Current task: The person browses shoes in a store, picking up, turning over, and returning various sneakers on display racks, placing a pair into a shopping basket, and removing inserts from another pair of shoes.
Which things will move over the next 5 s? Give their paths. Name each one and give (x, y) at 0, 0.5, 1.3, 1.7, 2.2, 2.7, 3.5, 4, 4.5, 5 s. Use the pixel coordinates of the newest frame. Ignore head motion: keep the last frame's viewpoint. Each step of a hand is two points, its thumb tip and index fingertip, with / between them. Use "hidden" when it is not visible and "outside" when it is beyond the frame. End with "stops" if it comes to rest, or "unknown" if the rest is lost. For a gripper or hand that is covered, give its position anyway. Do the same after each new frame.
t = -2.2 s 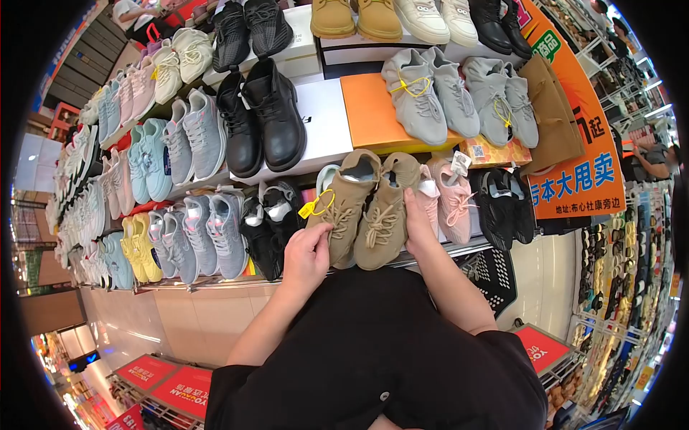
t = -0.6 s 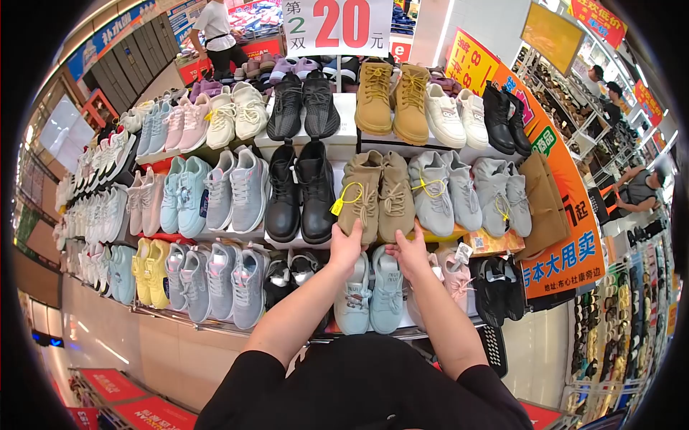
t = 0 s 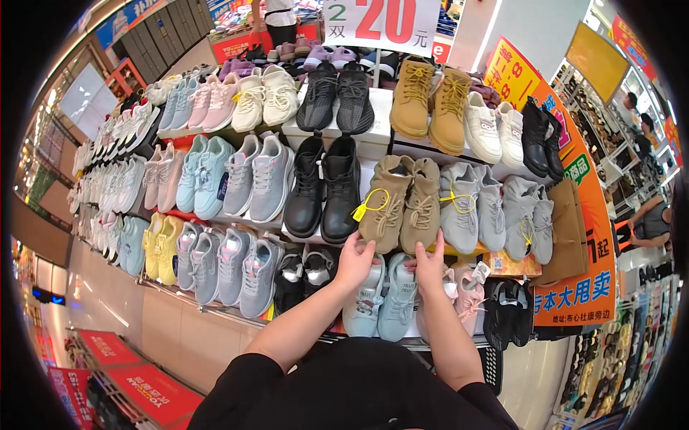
black shopping basket with red handle: (490, 368) (490, 368) (490, 368) (490, 368) (490, 368) (490, 368) (424, 395) (424, 406) (379, 411) (319, 397)
left hand: (374, 240)/(366, 230) (352, 287)/(349, 271) (370, 246)/(363, 227) (343, 296)/(344, 284) (308, 330)/(304, 315) (316, 333)/(310, 310) (289, 356)/(287, 339) (266, 384)/(264, 370) (230, 370)/(226, 355) (179, 318)/(178, 305)
right hand: (418, 244)/(439, 231) (420, 294)/(431, 274) (400, 330)/(399, 318) (398, 340)/(397, 331) (374, 335)/(376, 326) (371, 320)/(378, 327) (435, 403)/(454, 398) (432, 412)/(444, 405) (397, 411)/(405, 405) (341, 407)/(349, 407)

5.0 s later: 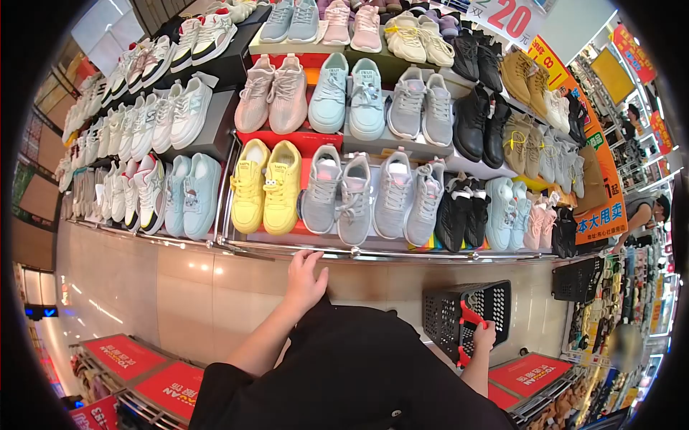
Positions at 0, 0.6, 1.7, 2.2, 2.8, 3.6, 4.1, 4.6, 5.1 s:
black shopping basket with red handle: (466, 319) (454, 314) (468, 322) (466, 321) (457, 325) (431, 317) (404, 310) (376, 315) (350, 323)
left hand: (326, 272)/(321, 254) (334, 247)/(334, 234) (320, 211)/(323, 206) (342, 216)/(349, 213) (335, 222)/(339, 219) (317, 227)/(320, 224) (285, 230)/(292, 227) (245, 249)/(251, 246) (191, 285)/(196, 282)
right hand: (482, 324)/(485, 322) (449, 325)/(456, 323) (420, 306)/(436, 304) (444, 333)/(448, 337) (442, 318)/(445, 325) (411, 312)/(413, 320) (386, 316)/(392, 320) (351, 316)/(356, 323) (319, 332)/(326, 340)

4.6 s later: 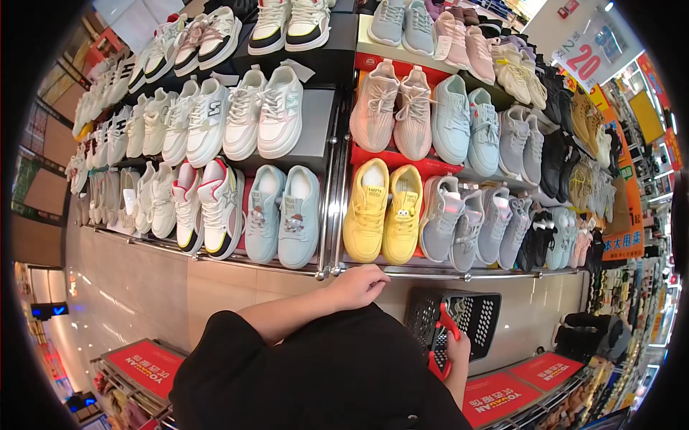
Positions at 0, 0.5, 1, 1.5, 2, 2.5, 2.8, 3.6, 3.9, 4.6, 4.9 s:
black shopping basket with red handle: (454, 325) (433, 339) (402, 341) (348, 319) (321, 319) (319, 318) (311, 322) stops
white sneaker with blue heel and paper tag: (281, 112) (281, 112) (281, 112) (281, 112) (281, 112) (281, 112) (281, 112) (283, 110) (281, 105) (298, 140) (271, 202)
white sneaker with blue heel and green logo: (244, 115) (244, 115) (244, 115) (244, 115) (244, 115) (244, 115) (244, 115) (244, 115) (240, 108) (247, 155) (223, 228)
left hand: (381, 286)/(386, 282) (305, 326)/(310, 321) (263, 302)/(268, 296) (215, 252)/(221, 247) (214, 246)/(222, 239) (201, 267)/(208, 260) (188, 266)/(193, 258) (152, 238)/(156, 231) (150, 238)/(153, 231) (148, 231)/(152, 222) (154, 233)/(152, 193)
right hand: (449, 331)/(450, 335) (426, 349)/(427, 354) (373, 348)/(379, 352) (308, 345)/(315, 352) (274, 353)/(281, 360) (272, 343)/(288, 342) (263, 303)/(276, 302) (266, 131)/(280, 157) (267, 126)/(284, 153) (293, 188)/(311, 193) (280, 255)/(287, 244)

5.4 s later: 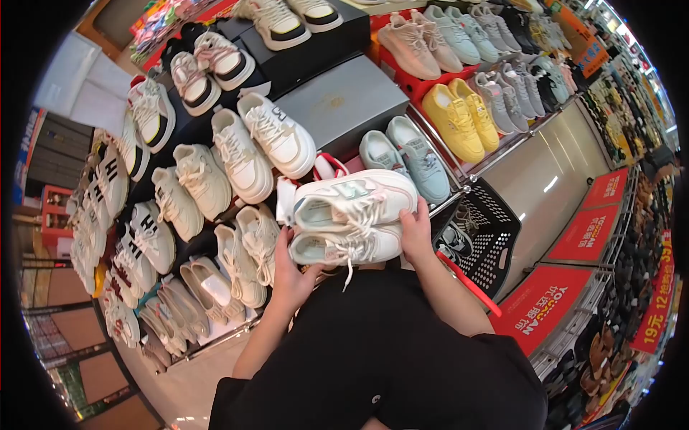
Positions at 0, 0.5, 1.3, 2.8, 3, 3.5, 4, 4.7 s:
white sneaker with blue heel and paper tag: (355, 200) (350, 202) (362, 190) (398, 137) (400, 140) (396, 131) (378, 128) (383, 135)
white sneaker with blue heel and green logo: (347, 245) (353, 245) (356, 237) (369, 177) (365, 177) (383, 181) (363, 172) (363, 180)
left hand: (323, 264)/(286, 230) (316, 255)/(310, 225) (326, 209)/(334, 205) (358, 136)/(361, 138) (351, 135)/(356, 135) (390, 141)/(391, 133) (355, 72)/(361, 63) (350, 107)/(366, 95)
right hand: (400, 211)/(405, 191) (403, 203)/(396, 195) (400, 195)/(391, 192) (396, 195)/(425, 166) (395, 194)/(429, 161) (405, 165)/(418, 137) (395, 155)/(400, 136) (395, 158)/(400, 142)

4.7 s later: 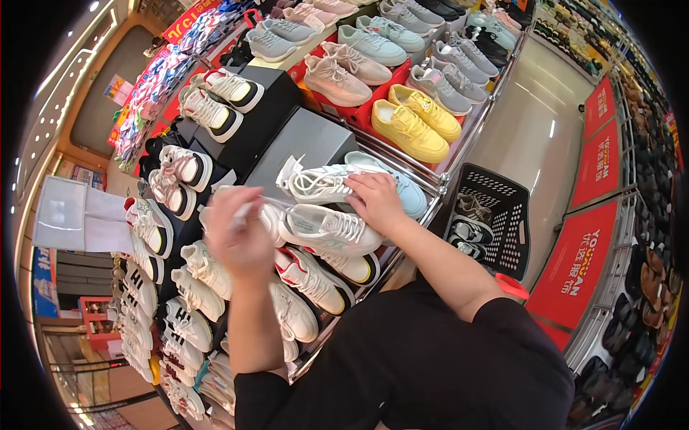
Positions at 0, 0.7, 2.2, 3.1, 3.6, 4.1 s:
white sneaker with blue heel and paper tag: (329, 184) (346, 183) (336, 176) (410, 278) (366, 239) (370, 199)
white sneaker with blue heel and green logo: (331, 229) (329, 246) (326, 248) (321, 237) (309, 239) (333, 274)
left hand: (256, 199)/(256, 189) (299, 205)/(293, 177) (313, 257)/(290, 228) (313, 260)/(294, 231) (314, 259)/(286, 233) (304, 277)/(297, 251)
right hand: (351, 199)/(348, 182) (329, 227)/(327, 208) (348, 177)/(345, 163) (425, 261)/(412, 245) (386, 236)/(383, 216) (381, 184)/(383, 173)

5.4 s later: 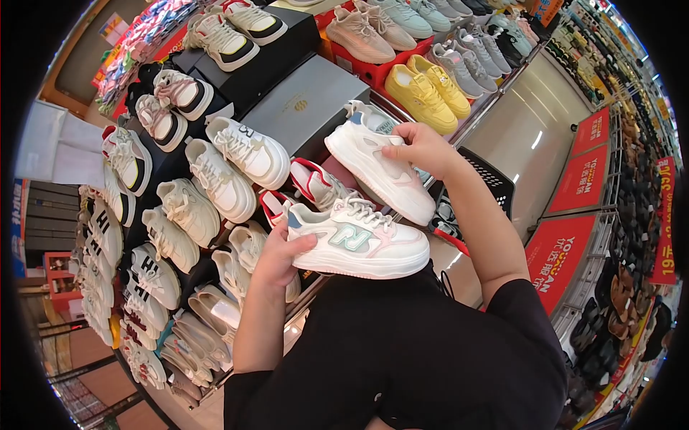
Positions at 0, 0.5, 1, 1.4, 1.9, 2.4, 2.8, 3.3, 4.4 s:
white sneaker with blue heel and paper tag: (380, 167) (387, 136) (362, 170) (383, 122) (372, 115) (369, 112) (368, 132) (378, 134) (378, 131)
white sneaker with blue heel and green logo: (356, 240) (330, 229) (339, 244) (345, 200) (355, 160) (358, 172) (360, 175) (379, 181) (379, 181)
left hand: (314, 238)/(314, 217) (311, 262)/(323, 260) (310, 257)/(312, 254) (299, 206)/(290, 183) (323, 152)/(306, 144) (323, 174)/(304, 137) (319, 166)/(333, 148) (359, 114)/(341, 121) (374, 137)/(363, 120)
right hand: (382, 151)/(386, 152) (395, 162)/(398, 164) (370, 202)/(375, 207) (394, 122)/(400, 117) (390, 118)/(389, 104) (376, 118)/(380, 105) (401, 128)/(388, 115) (405, 168)/(403, 138) (406, 176)/(400, 148)

